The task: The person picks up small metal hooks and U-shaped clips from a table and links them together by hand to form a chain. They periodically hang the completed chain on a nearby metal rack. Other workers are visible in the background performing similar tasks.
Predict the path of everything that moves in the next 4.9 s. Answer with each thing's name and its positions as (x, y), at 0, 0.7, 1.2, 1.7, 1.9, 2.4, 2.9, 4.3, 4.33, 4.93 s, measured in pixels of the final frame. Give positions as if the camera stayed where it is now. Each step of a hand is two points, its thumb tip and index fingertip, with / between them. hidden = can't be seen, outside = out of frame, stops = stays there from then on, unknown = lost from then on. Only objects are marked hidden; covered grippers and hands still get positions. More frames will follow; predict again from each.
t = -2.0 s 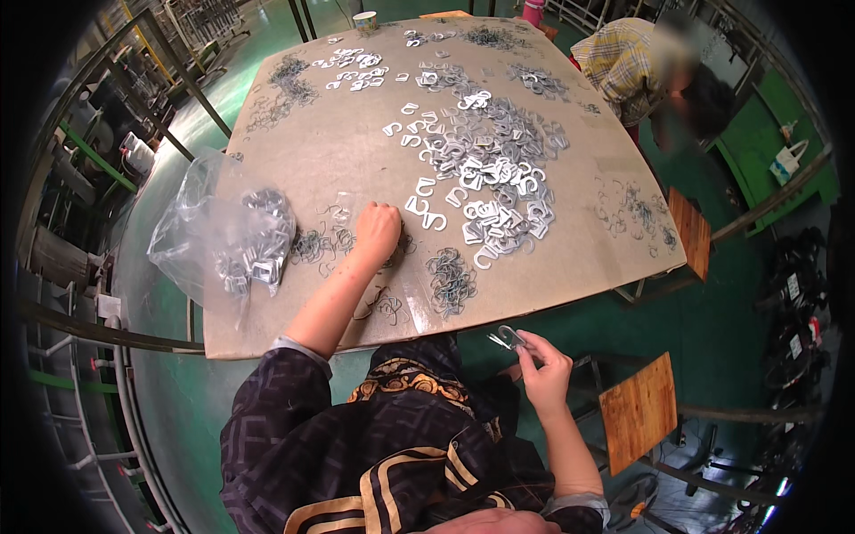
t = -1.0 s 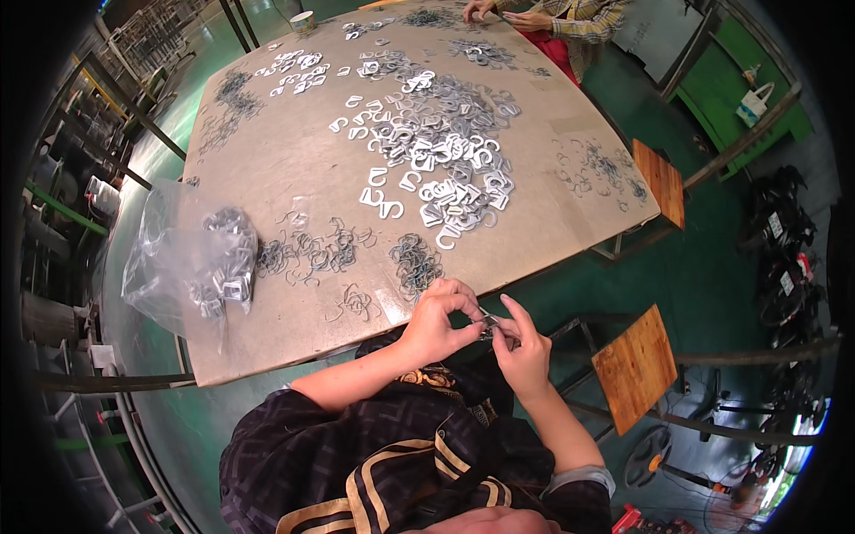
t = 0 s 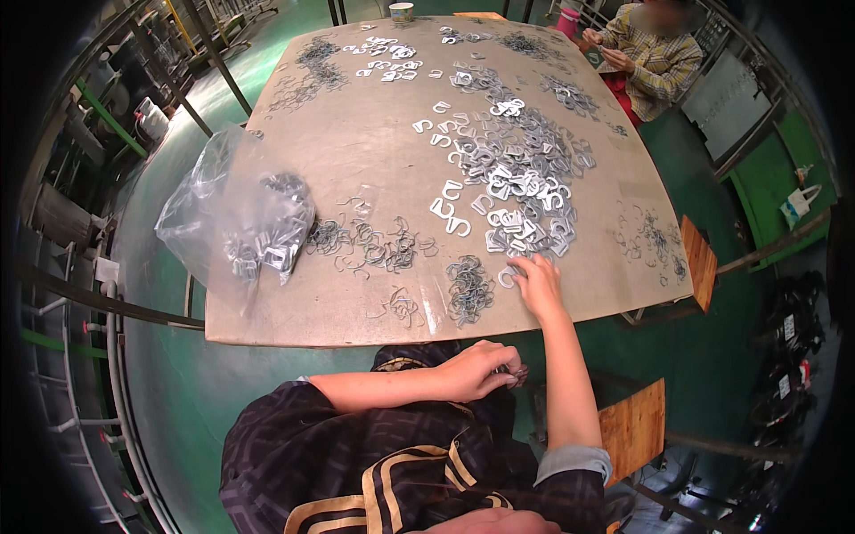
chain of linked metal hooks: (510, 374) (510, 359) (520, 358) (524, 359) (532, 359) (530, 356) (532, 360) (521, 365) (521, 365) (524, 353)
flat silver hook: (512, 274) (529, 345) hidden hidden hidden hidden hidden hidden hidden hidden
flat silver hook: hidden hidden hidden hidden hidden hidden (566, 263) (534, 349) (533, 349) hidden
left hand: (513, 381)/(513, 372) (515, 369)/(511, 359) (413, 246)/(414, 244) (516, 358)/(522, 353) (523, 363)/(527, 357) (526, 361)/(529, 358) (523, 364)/(525, 361) (519, 371)/(521, 363) (518, 371)/(521, 364) (399, 254)/(397, 249)
right hand: (516, 277)/(514, 264) (531, 349)/(538, 347) (533, 363)/(539, 359) (529, 366)/(545, 344) (531, 367)/(548, 345) (549, 332)/(563, 310) (557, 265)/(569, 264) (540, 354)/(545, 349) (540, 355)/(545, 350) (549, 359)/(555, 356)

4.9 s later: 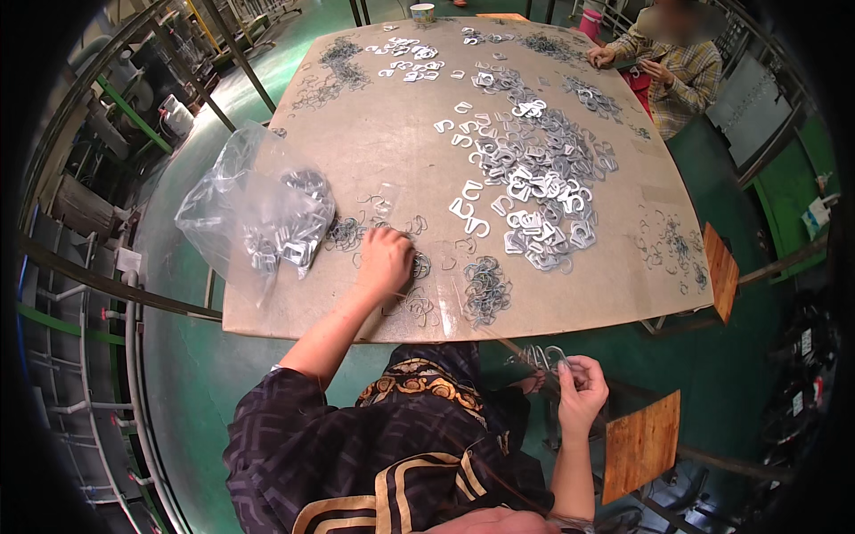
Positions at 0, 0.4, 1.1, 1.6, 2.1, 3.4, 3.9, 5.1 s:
chain of linked metal hooks: (537, 358) (534, 364) (536, 368) (544, 368) (536, 366) (524, 372) (528, 374) (531, 376)
flat silver hook: hidden hidden hidden hidden hidden hidden (579, 257) (565, 312)
thin U-shaped wire clip: hidden hidden (440, 215) (544, 361) hidden hidden hidden hidden
left hand: (416, 253)/(415, 248) (422, 222)/(422, 220) (434, 221)/(434, 220) (535, 371)/(535, 361) (536, 365)/(535, 359) (532, 386)/(531, 375) stops
right hand: (562, 365)/(568, 362) (560, 365)/(565, 361) (553, 368)/(559, 362) (544, 373)/(562, 352) (537, 374)/(554, 350) (556, 252)/(564, 244) (572, 266)/(576, 249) (563, 317)/(566, 304)

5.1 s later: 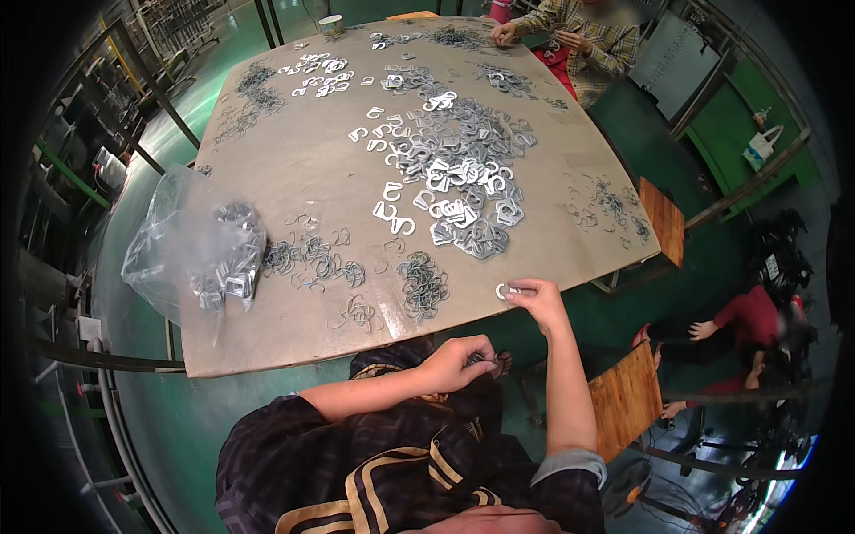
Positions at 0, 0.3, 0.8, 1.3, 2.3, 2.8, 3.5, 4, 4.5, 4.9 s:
chain of linked metal hooks: (486, 359) (482, 355) (487, 350) (476, 351) (476, 349) (481, 348) (467, 357) (470, 358) (477, 357) (473, 350)
flat silver hook: (509, 291) (515, 298) (498, 331) hidden hidden hidden hidden hidden hidden hidden
flat silver hook: hidden hidden hidden hidden hidden hidden hidden (513, 232) (512, 246) (497, 282)
left hand: (491, 368)/(487, 362) (493, 364)/(489, 358) (494, 357)/(492, 350) (410, 280)/(410, 273) (471, 350)/(467, 341) (476, 355)/(472, 347) (478, 364)/(474, 358) (481, 366)/(477, 359) (484, 367)/(481, 360) (484, 357)/(481, 349)
right hand: (508, 297)/(509, 284) (518, 297)/(519, 298) (504, 334)/(505, 336) (500, 349)/(503, 347) (481, 350)/(486, 347) (487, 356)/(491, 347) (493, 242)/(488, 234) (509, 230)/(506, 229) (518, 244)/(518, 244) (510, 279)/(506, 286)

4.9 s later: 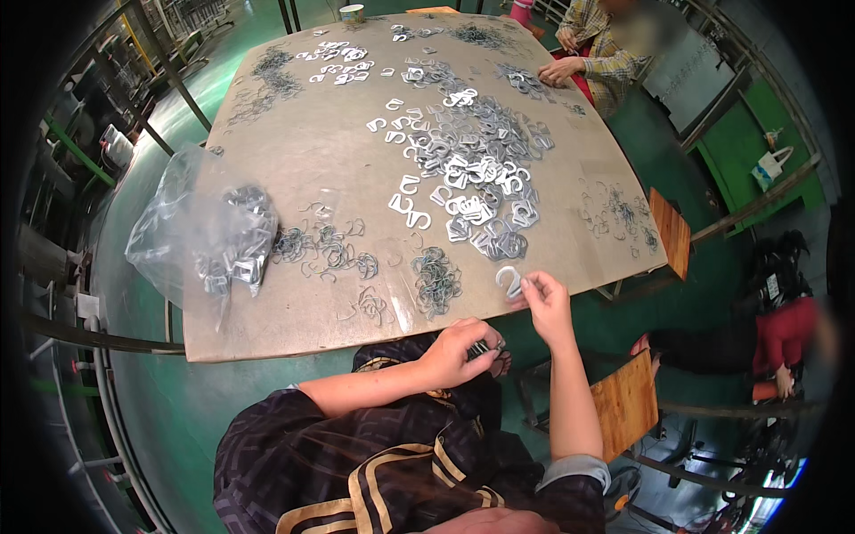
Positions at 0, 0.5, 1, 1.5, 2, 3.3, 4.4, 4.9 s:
flat silver hook: (510, 282) (499, 329) hidden hidden hidden hidden hidden hidden
flat silver hook: hidden hidden hidden hidden hidden (527, 240) (506, 331) hidden
left hand: (494, 356)/(491, 348) (493, 355)/(492, 346) (393, 272)/(394, 265) (354, 223)/(352, 225) (479, 343)/(480, 337) (490, 356)/(490, 350) (395, 248)/(402, 240) (361, 225)/(359, 224)
right hand: (523, 280)/(518, 286) (509, 335)/(510, 332) (512, 345)/(514, 340) (511, 346)/(514, 341) (497, 351)/(501, 345) (526, 241)/(535, 239) (514, 337)/(518, 337) (507, 339)/(511, 335)

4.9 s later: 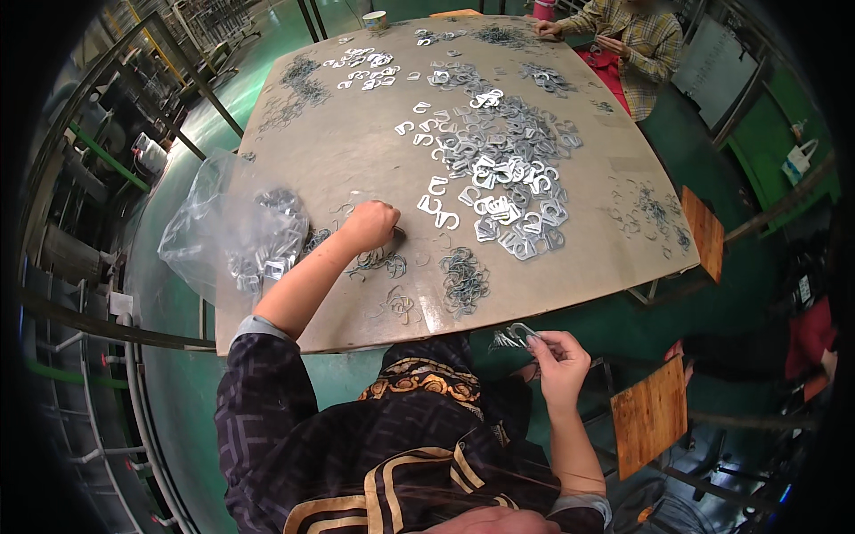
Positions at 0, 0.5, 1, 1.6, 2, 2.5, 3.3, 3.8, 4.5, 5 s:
chain of linked metal hooks: (512, 336) (506, 344) (508, 337) (512, 341) (522, 344) (517, 349) (521, 358) (519, 356) (515, 350) (512, 341)
flat silver hook: hidden hidden hidden hidden hidden hidden hidden (547, 256) (527, 330) (549, 334)
thin U-shaped wire clip: hidden hidden hidden (460, 243) (521, 337) hidden hidden hidden hidden hidden
left hand: (390, 227)/(388, 226) (411, 233)/(407, 230) (409, 222)/(406, 225) (455, 249)/(454, 249) (513, 351)/(517, 343) (517, 351)/(520, 347) (514, 357)/(519, 353) (517, 357)/(519, 352) (507, 349)/(511, 339) (447, 256)/(426, 226)
right hand: (532, 340)/(536, 335) (524, 345)/(528, 340) (525, 344)/(528, 337) (524, 347)/(531, 332) (522, 351)/(538, 327) (521, 351)/(537, 327) (545, 279)/(538, 255) (550, 260)/(549, 256) (539, 338)/(540, 333) (558, 343)/(559, 338)

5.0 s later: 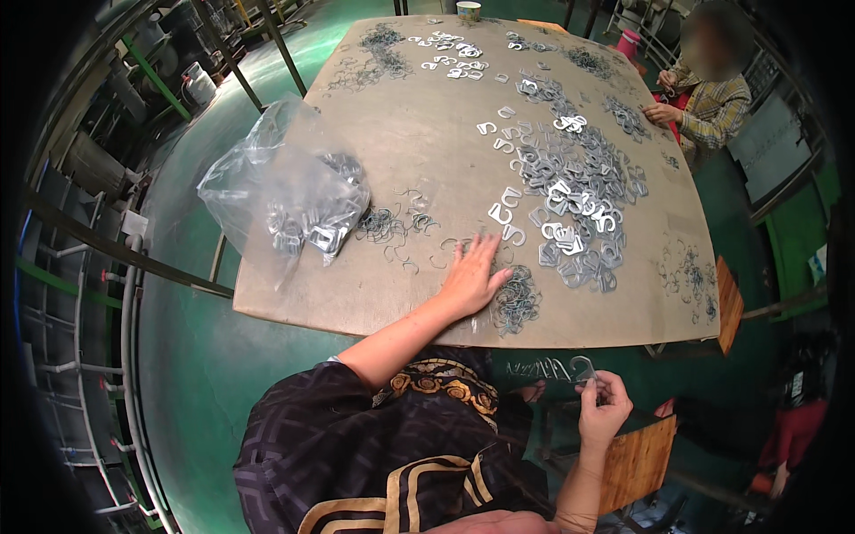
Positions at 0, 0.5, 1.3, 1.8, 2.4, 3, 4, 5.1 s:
chain of linked metal hooks: (548, 370) (552, 372) (559, 368) (565, 368) (580, 376) (578, 373) (574, 360) (566, 357)
left hand: (504, 270)/(490, 234) (434, 240)/(439, 230) (475, 241)/(472, 239) (478, 229)/(474, 229) (568, 381)/(573, 372) (572, 377)/(578, 374) (560, 370)/(567, 364) (543, 326)/(542, 321)
right hand: (589, 382)/(592, 378) (591, 387)/(594, 381) (584, 382)/(590, 372) (585, 378)/(601, 366) (574, 384)/(601, 372) (589, 372)/(613, 353) (591, 363)/(601, 340) (580, 365)/(595, 350)

